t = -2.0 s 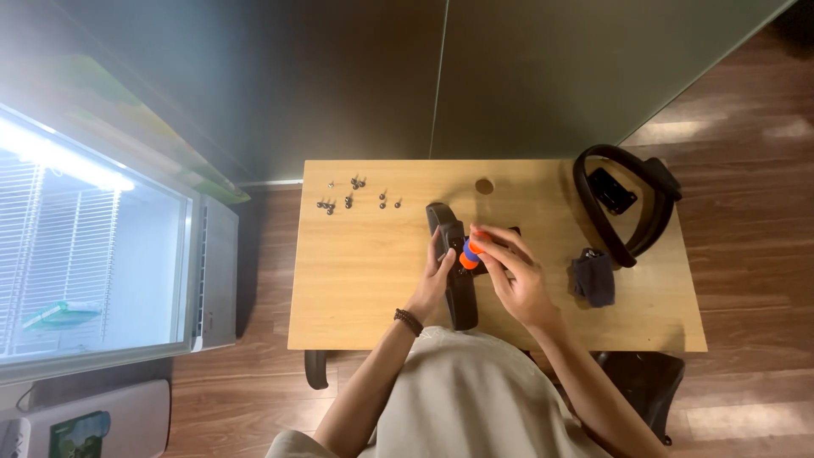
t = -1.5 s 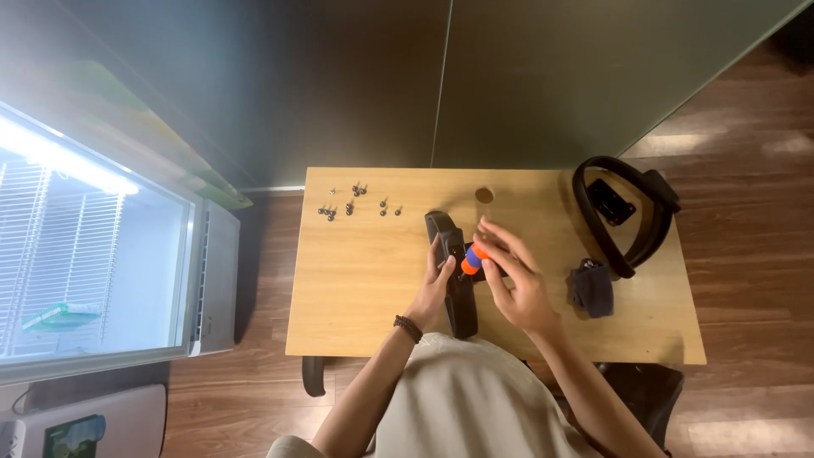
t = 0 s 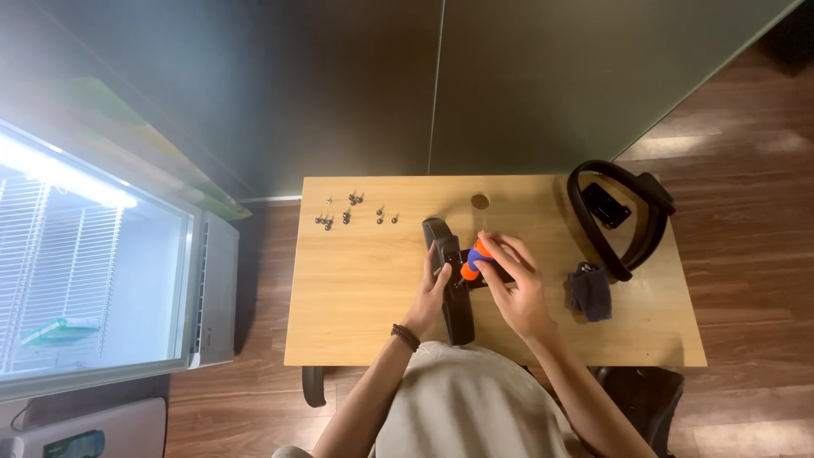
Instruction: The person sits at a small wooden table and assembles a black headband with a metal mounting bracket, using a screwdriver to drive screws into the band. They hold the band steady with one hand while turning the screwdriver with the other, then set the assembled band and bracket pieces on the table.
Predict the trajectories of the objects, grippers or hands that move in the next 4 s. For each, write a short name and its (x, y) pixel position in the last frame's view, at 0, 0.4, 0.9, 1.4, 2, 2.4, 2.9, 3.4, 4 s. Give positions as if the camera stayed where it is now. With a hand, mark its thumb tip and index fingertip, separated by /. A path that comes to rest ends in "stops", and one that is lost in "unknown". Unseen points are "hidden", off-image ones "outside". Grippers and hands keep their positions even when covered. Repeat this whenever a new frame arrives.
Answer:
orange and blue screwdriver: (474, 262) (472, 265) (478, 266) (480, 271) (481, 260) (495, 226) (543, 154) (515, 164) (503, 176)
black headband with metal bracket: (454, 280) (453, 280) (455, 281) (453, 280) (450, 276) (465, 278) (475, 256) (476, 269) (475, 275)
left hand: (447, 266)/(435, 241) (449, 265)/(437, 240) (459, 276)/(440, 244) (457, 273)/(435, 237) (452, 260)/(435, 235) (466, 236)/(470, 226) (482, 206)/(473, 186) (484, 219)/(484, 208) (486, 232)/(491, 216)
right hand: (478, 263)/(481, 236) (470, 266)/(477, 242) (483, 268)/(478, 238) (481, 279)/(488, 252) (494, 266)/(490, 240) (512, 228)/(505, 204) (553, 137)/(582, 90) (493, 144)/(532, 112) (478, 171)/(502, 122)

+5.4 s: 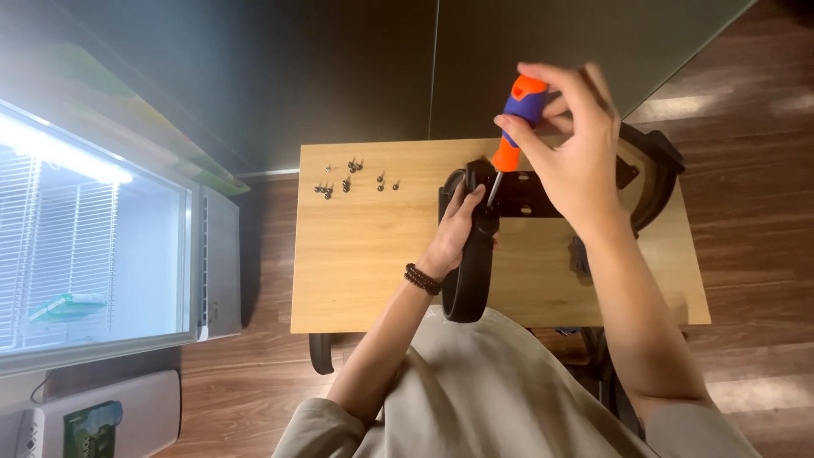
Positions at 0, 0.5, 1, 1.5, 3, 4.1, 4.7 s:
orange and blue screwdriver: (515, 132) (525, 135) (514, 136) (511, 145) (520, 144) (511, 152) (506, 152)
left hand: (481, 189)/(485, 179) (485, 195)/(481, 175) (480, 198)/(476, 173) (479, 199)/(470, 170) (475, 200)/(471, 168) (476, 195)/(469, 168) (474, 197)/(463, 167)
right hand: (499, 122)/(518, 72) (524, 114)/(543, 69) (503, 127)/(526, 60) (495, 138)/(502, 83) (499, 125)/(523, 70) (487, 147)/(503, 100) (502, 131)/(505, 94)

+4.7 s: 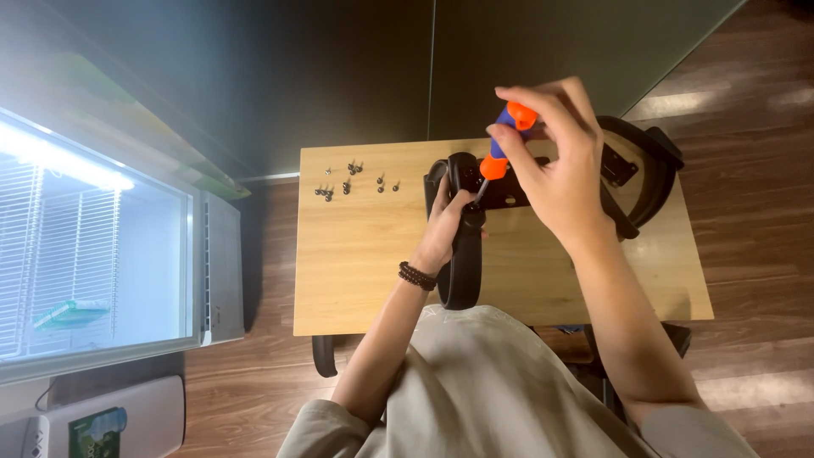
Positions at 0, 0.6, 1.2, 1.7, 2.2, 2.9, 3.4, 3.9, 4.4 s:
orange and blue screwdriver: (502, 145) (503, 148) (498, 147) (496, 149) (498, 143) (503, 145) (507, 154) (490, 185) (482, 196)
black headband with metal bracket: (466, 230) (465, 230) (465, 233) (466, 235) (465, 235) (467, 237) (467, 239) (464, 247) (463, 252)
left hand: (473, 194)/(461, 165) (470, 192)/(460, 164) (470, 196)/(464, 170) (471, 195)/(464, 172) (472, 196)/(467, 173) (472, 196)/(470, 177) (474, 196)/(473, 182) (469, 217)/(462, 188) (467, 220)/(463, 195)
right hand: (497, 124)/(499, 87) (486, 131)/(495, 91) (511, 121)/(512, 68) (510, 131)/(512, 71) (512, 126)/(512, 69) (519, 122)/(513, 79) (501, 136)/(510, 97) (496, 172)/(492, 133) (492, 187)/(483, 152)

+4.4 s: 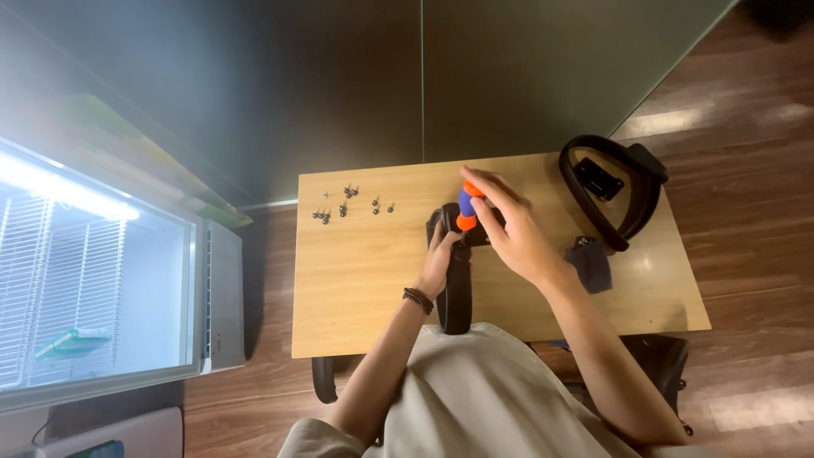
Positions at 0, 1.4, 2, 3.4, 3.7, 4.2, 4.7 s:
orange and blue screwdriver: (467, 210) (477, 243) (470, 243) (459, 245) stops
left hand: (458, 234)/(454, 211) (456, 238)/(450, 219) (451, 237)/(452, 223) (441, 241)/(442, 228) stops
right hand: (475, 201)/(465, 168) (465, 252)/(472, 226) (468, 246)/(468, 220) (470, 249)/(459, 222) (453, 252)/(452, 224) (462, 252)/(456, 222) (466, 253)/(462, 217)

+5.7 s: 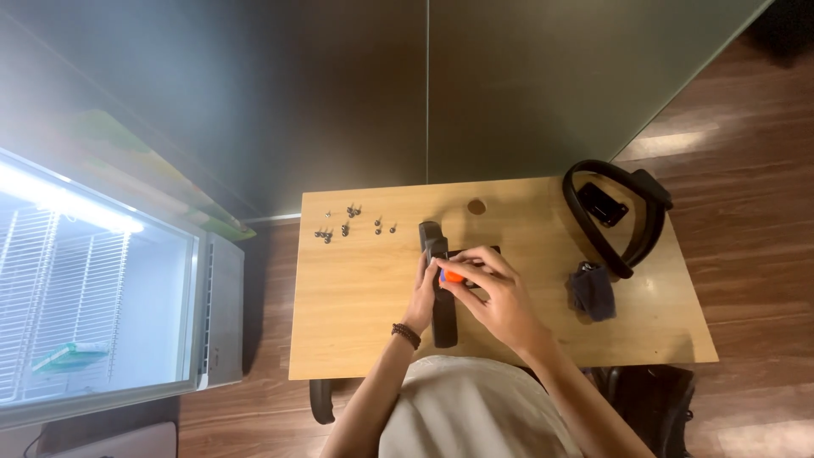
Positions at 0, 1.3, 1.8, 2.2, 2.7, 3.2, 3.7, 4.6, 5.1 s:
right hand: (448, 286)/(442, 263) (451, 287)/(442, 266) (459, 287)/(446, 259) (451, 291)/(443, 262) (450, 286)/(442, 261) (460, 281)/(458, 259) (456, 286)/(448, 258) (460, 283)/(450, 246) (462, 275)/(454, 238)

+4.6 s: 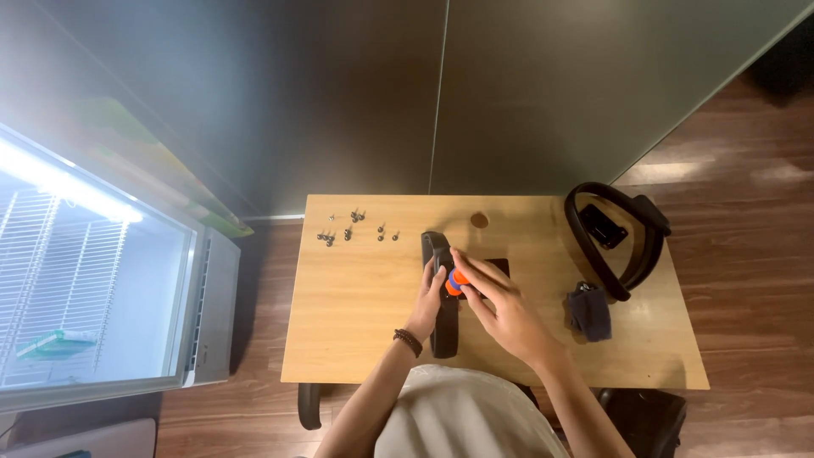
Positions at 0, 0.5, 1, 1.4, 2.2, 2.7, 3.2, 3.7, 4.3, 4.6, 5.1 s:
orange and blue screwdriver: (455, 281) (458, 276) (463, 279) (464, 277) (459, 281) (463, 278) (462, 273) (463, 276) (462, 284) (470, 279) (524, 276)
left hand: (442, 268)/(442, 254) (445, 267)/(445, 253) (443, 266)/(445, 253) (442, 266)/(443, 253) (443, 265)/(446, 251) (444, 265)/(447, 252) (445, 265)/(445, 251) (440, 262)/(441, 250) (439, 265)/(439, 251) (443, 266)/(435, 248) (454, 282)/(440, 251)
right hand: (464, 289)/(457, 253) (467, 282)/(461, 245) (468, 280)/(461, 256) (463, 283)/(466, 261) (468, 284)/(459, 261) (472, 283)/(466, 252) (464, 278)/(463, 249) (466, 281)/(471, 252) (454, 295)/(458, 265) (451, 295)/(460, 270) (526, 272)/(535, 248)

